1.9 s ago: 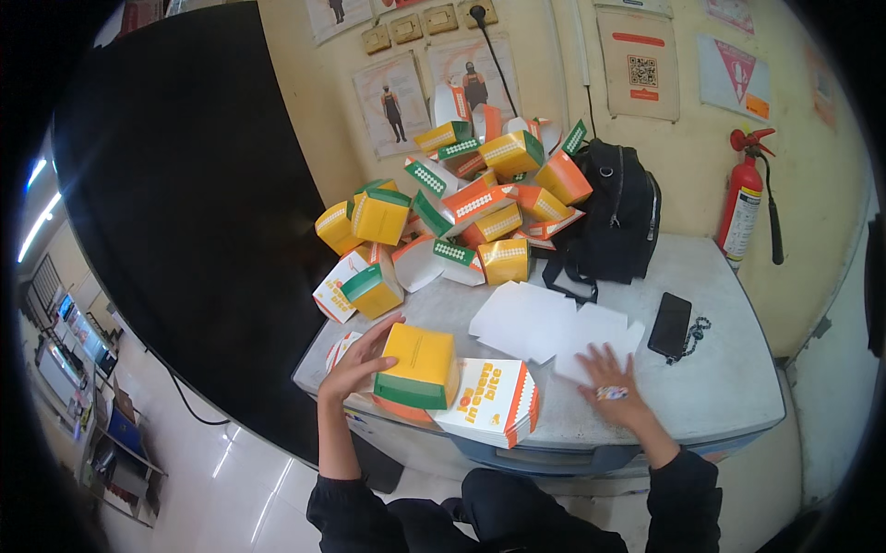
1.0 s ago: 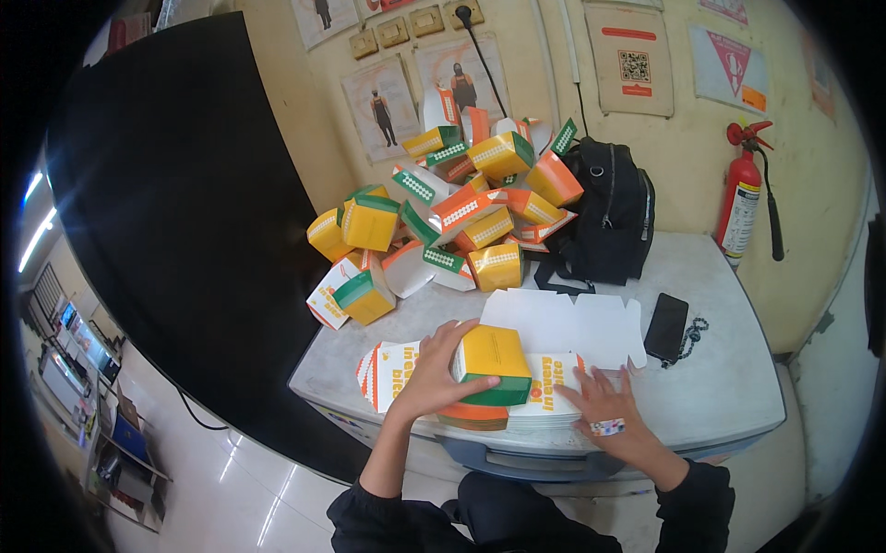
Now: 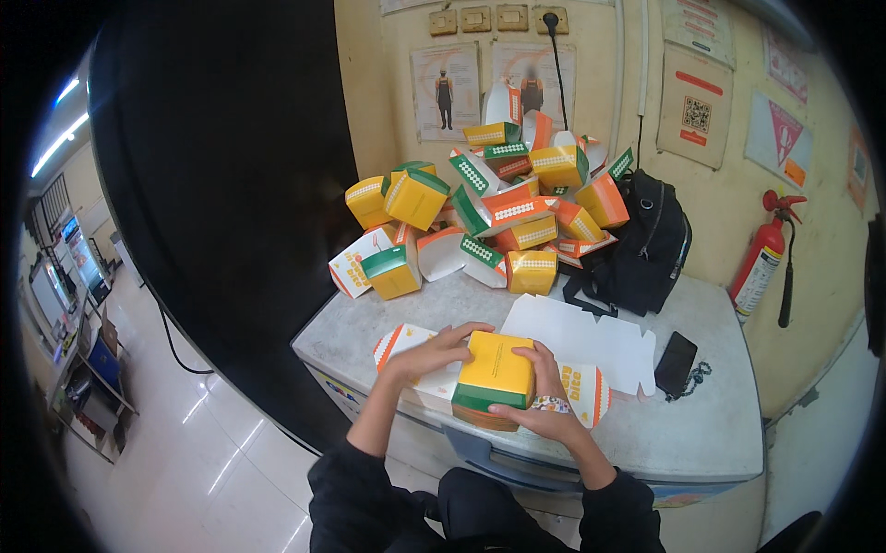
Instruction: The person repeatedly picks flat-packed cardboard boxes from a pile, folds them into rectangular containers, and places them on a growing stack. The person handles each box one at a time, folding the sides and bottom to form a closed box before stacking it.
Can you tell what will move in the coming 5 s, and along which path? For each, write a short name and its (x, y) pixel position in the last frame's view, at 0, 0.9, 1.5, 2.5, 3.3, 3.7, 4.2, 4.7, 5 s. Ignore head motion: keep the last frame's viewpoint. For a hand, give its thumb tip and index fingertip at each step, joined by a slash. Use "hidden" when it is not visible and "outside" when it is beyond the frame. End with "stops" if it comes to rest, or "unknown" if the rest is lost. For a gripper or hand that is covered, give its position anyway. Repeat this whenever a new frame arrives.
yellow, green and orange food box: (496, 371) (513, 388) (513, 388) (513, 388) hidden hidden hidden hidden hidden
yellow, green and orange food box: (507, 212) (500, 207) (522, 306) (526, 340) (505, 366) (514, 378) (504, 387) stops
yellow, green and orange food box: (529, 232) (529, 232) (529, 232) (529, 232) (529, 232) (529, 232) (524, 237) (547, 210) (542, 323)
left hand: (473, 362)/(492, 332) (536, 334)/(528, 294) (447, 293)/(497, 284) (502, 328)/(485, 306) (481, 363)/(491, 332) (527, 349)/(520, 325) (526, 349)/(533, 311) (496, 309)/(501, 286) (514, 323)/(508, 304)
right hand: (490, 413)/(516, 349) (543, 217)/(525, 190) (595, 332)/(582, 318) (556, 351)/(556, 333) (513, 404)/(522, 335) (508, 420)/(524, 344) (548, 238)/(543, 216) (600, 223)/(593, 225) (597, 309)/(585, 313)

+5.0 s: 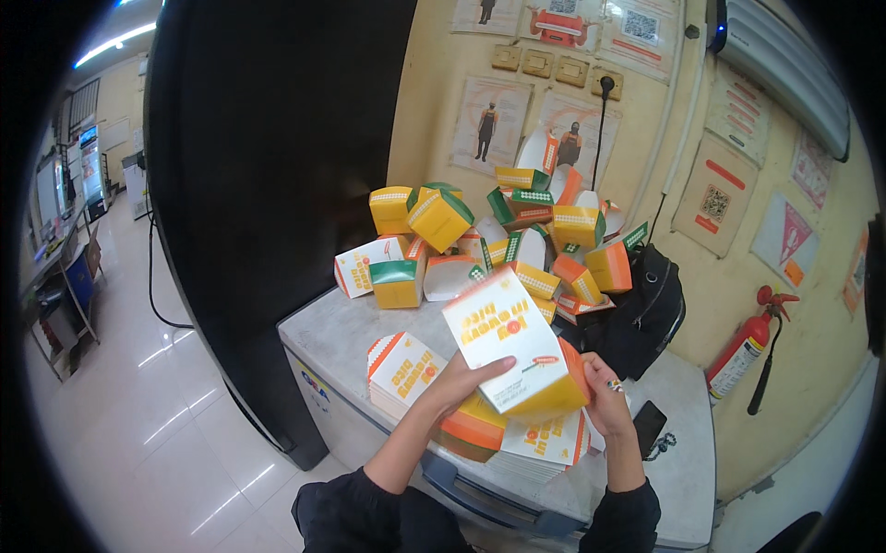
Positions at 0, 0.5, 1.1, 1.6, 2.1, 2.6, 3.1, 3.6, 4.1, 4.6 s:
yellow, green and orange food box: (533, 366) (514, 381) (479, 398) (486, 406) (486, 406) (486, 406) (486, 406) (486, 406) hidden hidden
yellow, green and orange food box: (536, 281) (536, 281) (536, 281) (536, 281) (527, 279) (542, 303) (566, 372) (552, 376) (491, 399) (479, 406)
left hand: (510, 360)/(506, 341) (489, 346)/(476, 327) (399, 344)/(400, 303) (517, 369)/(512, 334) (534, 357)/(524, 333) (508, 332)/(527, 331) (549, 384)/(546, 356) (461, 315)/(498, 308) (492, 317)/(509, 318) (529, 384)/(519, 372)
right hand: (588, 363)/(576, 366) (546, 375)/(540, 367) (497, 392)/(519, 373) (497, 400)/(520, 381) (543, 293)/(555, 267) (592, 322)/(588, 300) (618, 376)/(614, 342) (608, 373)/(610, 350) (533, 413)/(551, 403) (594, 394)/(624, 362)

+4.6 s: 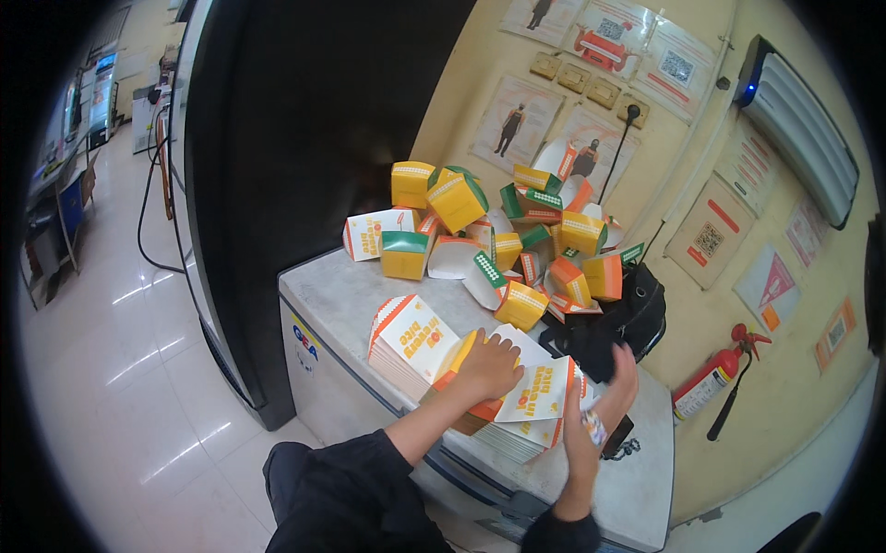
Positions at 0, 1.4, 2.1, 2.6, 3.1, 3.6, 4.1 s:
yellow, green and orange food box: (521, 306) (538, 297) (529, 353) (504, 364) (490, 364) (472, 373) (475, 379)
left hand: (519, 367)/(509, 356) (530, 351)/(529, 346) (512, 325)/(506, 309) (473, 339)/(459, 312) (451, 337)/(439, 313) (409, 317)/(426, 289) (521, 342)/(520, 316)
right hand: (584, 382)/(614, 356) (540, 296)/(555, 274) (567, 364)/(542, 353) (540, 364)/(517, 362) (530, 368)/(513, 363) (491, 373)/(502, 355) (487, 373)/(503, 355)

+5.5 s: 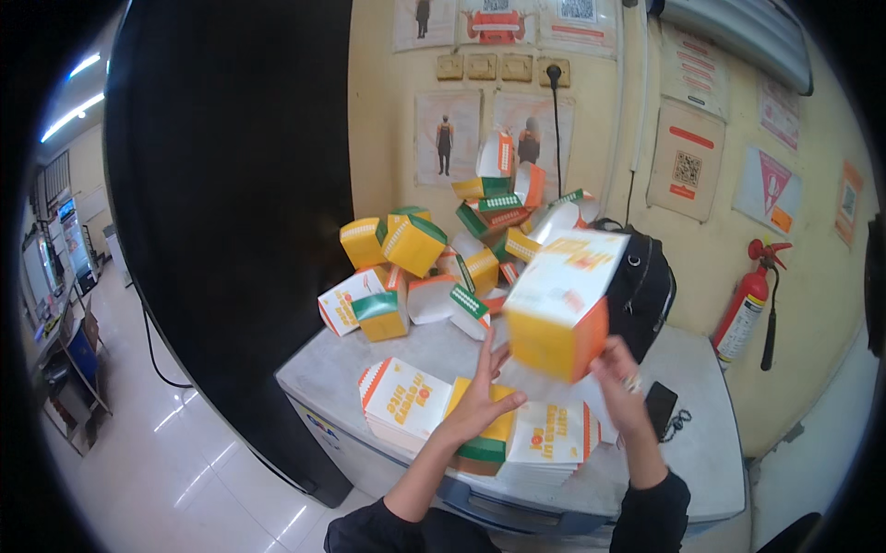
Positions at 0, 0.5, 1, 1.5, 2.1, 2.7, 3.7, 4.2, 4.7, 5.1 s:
yellow, green and orange food box: (561, 315) (561, 344) (508, 393) (477, 418) (477, 417) (478, 433) (478, 433) (478, 433) (478, 433) hidden
yellow, green and orange food box: (526, 245) (526, 245) (526, 245) (526, 245) (526, 245) (526, 245) (522, 384) (494, 406) (512, 406) (478, 410)
left hand: (528, 389)/(495, 330) (544, 401)/(483, 325) (420, 343)/(423, 323) (519, 388)/(508, 370) (516, 388)/(504, 381) (517, 391)/(520, 367) (498, 356)/(499, 346) (455, 399)/(446, 380) (480, 389)/(459, 358) (442, 394)/(424, 372)
right hand: (596, 352)/(592, 332) (556, 355)/(562, 338) (543, 403)/(550, 391) (527, 436)/(557, 413) (537, 389)/(538, 390) (537, 302)/(542, 268) (556, 399)/(549, 382) (539, 383)/(529, 385) (558, 371)/(535, 377) (518, 380)/(519, 386)

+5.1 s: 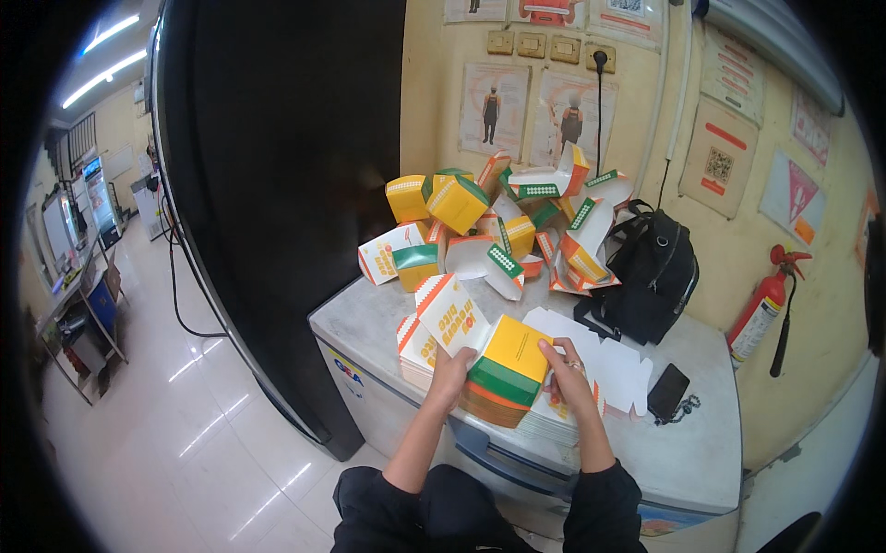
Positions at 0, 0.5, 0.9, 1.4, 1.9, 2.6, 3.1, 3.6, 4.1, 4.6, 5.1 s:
yellow, green and orange food box: (583, 260) (583, 260) (583, 260) (580, 253) (582, 287) (602, 289) (526, 352) (505, 361) (506, 362) (511, 373) (511, 373)
yellow, green and orange food box: hidden hidden hidden hidden hidden (529, 294) (529, 294) (529, 294) (529, 294) (529, 294) (514, 276)
left hand: (473, 348)/(457, 327) (458, 336)/(467, 315) (498, 321)/(496, 296) (548, 343)/(544, 318) (526, 308)/(544, 312) (502, 287)/(527, 290) (475, 282)/(498, 280) (548, 344)/(540, 324) (542, 346)/(534, 336) (543, 338)/(536, 316) (539, 318)/(517, 285)
right hand: (546, 340)/(545, 348) (528, 344)/(536, 350) (522, 347)/(535, 353) (566, 265)/(580, 248) (616, 322)/(610, 300) (594, 316)/(596, 296) (555, 380)/(573, 370) (570, 375)/(608, 355) (562, 361)/(568, 362) (552, 333)/(577, 317) (510, 281)/(552, 284)

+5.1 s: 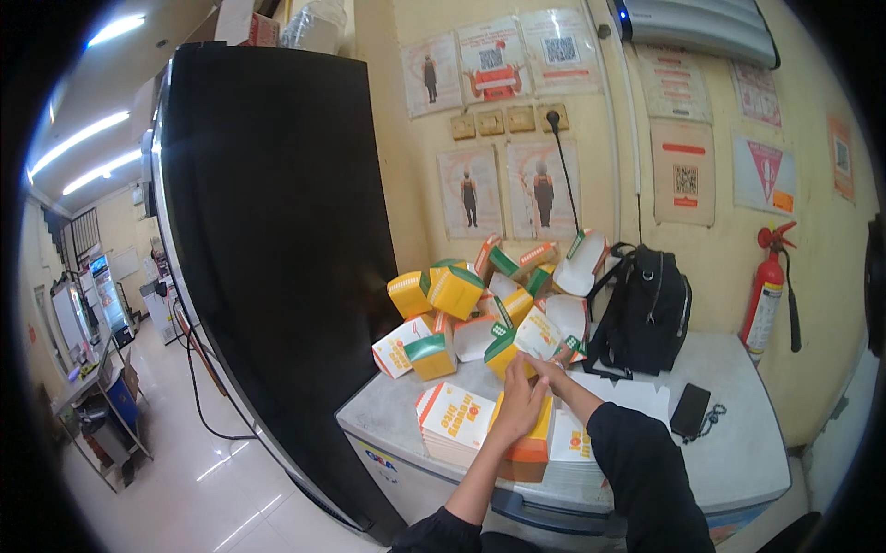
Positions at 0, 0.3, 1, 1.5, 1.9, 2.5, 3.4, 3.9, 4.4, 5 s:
yellow, green and orange food box: (518, 347) (517, 346) (515, 335) (550, 328) (515, 354) (534, 390) (515, 423) stops
yellow, green and orange food box: hidden hidden hidden (555, 350) (555, 350) (555, 350) (555, 350) (555, 350) (516, 360) (542, 347)
left hand: (546, 379)/(521, 354) (547, 378)/(521, 352) (547, 381)/(515, 351) (540, 372)/(506, 349) (510, 365)/(510, 356) (496, 386)/(491, 372) (468, 409)/(478, 395) (556, 371)/(561, 355) (553, 378)/(535, 351) (569, 396)/(569, 385)
right hand: (517, 352)/(557, 344) (510, 343)/(541, 345) (514, 340)/(517, 347) (565, 303)/(556, 312) (545, 337)/(553, 309) (562, 405)/(565, 390) (509, 448)/(531, 402) (518, 455)/(535, 407) (543, 352)/(525, 339) (593, 369)/(579, 325)

